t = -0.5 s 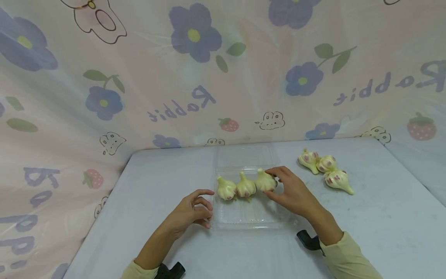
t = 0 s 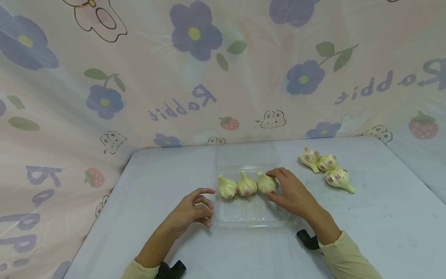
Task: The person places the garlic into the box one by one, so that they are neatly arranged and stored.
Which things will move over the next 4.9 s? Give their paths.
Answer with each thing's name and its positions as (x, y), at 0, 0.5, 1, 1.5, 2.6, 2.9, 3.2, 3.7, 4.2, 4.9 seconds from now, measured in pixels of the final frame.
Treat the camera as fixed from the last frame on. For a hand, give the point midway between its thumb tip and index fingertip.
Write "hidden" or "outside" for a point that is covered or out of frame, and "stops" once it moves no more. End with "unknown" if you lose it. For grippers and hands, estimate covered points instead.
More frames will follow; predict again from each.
garlic bulb: (338, 178) (338, 178) (338, 178) (338, 178) (338, 178) (338, 178) (338, 178) (335, 179) (330, 179) (324, 180)
right hand: (269, 186) (270, 187) (270, 184) (271, 185) (318, 175) (338, 172) (346, 175) (344, 181) (343, 182) (335, 176)

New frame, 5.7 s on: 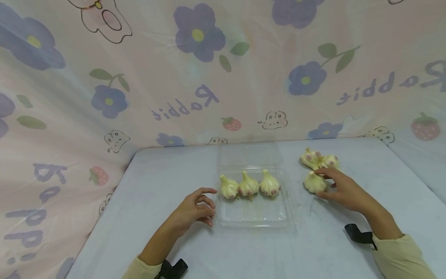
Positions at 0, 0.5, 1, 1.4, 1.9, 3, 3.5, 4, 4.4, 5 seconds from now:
garlic bulb: (315, 183) (312, 183) (309, 183) (308, 182) (310, 178) (308, 175) (305, 175) (301, 176) (295, 180) (287, 184)
right hand: (319, 184) (316, 185) (315, 185) (315, 185) (317, 182) (318, 178) (313, 179) (310, 180) (303, 182) (293, 186)

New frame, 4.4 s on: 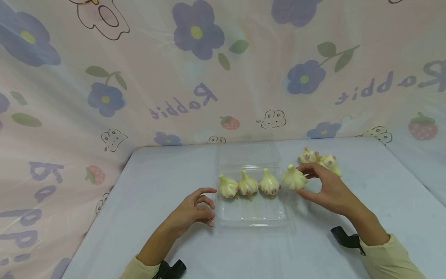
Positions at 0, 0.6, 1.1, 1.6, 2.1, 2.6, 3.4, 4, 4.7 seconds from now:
garlic bulb: (294, 179) (285, 183) (274, 187) (257, 191) (243, 198) (233, 205) (231, 208) stops
right hand: (301, 182) (292, 186) (281, 190) (263, 195) (249, 202) (238, 207) stops

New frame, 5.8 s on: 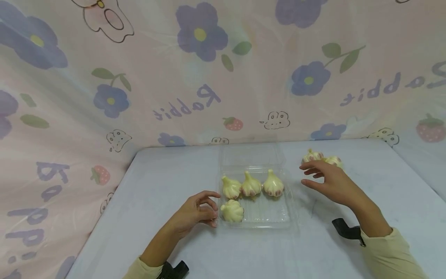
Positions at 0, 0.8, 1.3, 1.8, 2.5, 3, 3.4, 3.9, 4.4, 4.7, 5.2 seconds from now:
garlic bulb: (334, 162) (333, 165) (324, 167) (322, 169) (331, 174) (320, 178) (321, 179) (321, 176) (320, 175) (319, 175) (319, 172)
garlic bulb: (314, 157) (314, 157) (303, 160) (296, 166) (294, 175) stops
right hand: (306, 176) (342, 164) (337, 175) (339, 176) (341, 166) (321, 177) (320, 181) (323, 178) (323, 177) (324, 177) (326, 174)

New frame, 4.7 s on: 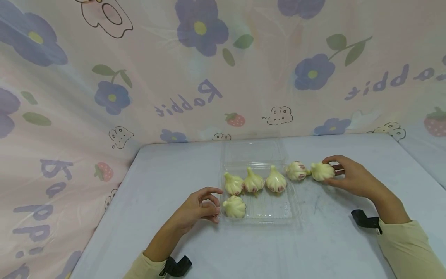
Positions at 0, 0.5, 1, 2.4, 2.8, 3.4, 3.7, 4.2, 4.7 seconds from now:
garlic bulb: (322, 171) (322, 168) (323, 165) (324, 161) (324, 160) (320, 164) (315, 167) (308, 171) (295, 177)
right hand: (328, 173) (329, 170) (330, 168) (332, 164) (332, 163) (327, 167) (322, 169) (314, 173) (302, 181)

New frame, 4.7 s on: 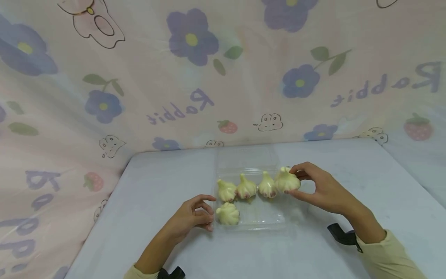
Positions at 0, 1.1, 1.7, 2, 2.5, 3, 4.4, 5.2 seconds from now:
garlic bulb: (286, 181) (261, 198) (254, 206) (251, 207) stops
right hand: (293, 185) (267, 202) (259, 208) (256, 208) (256, 212) (256, 212) (257, 211) (277, 188)

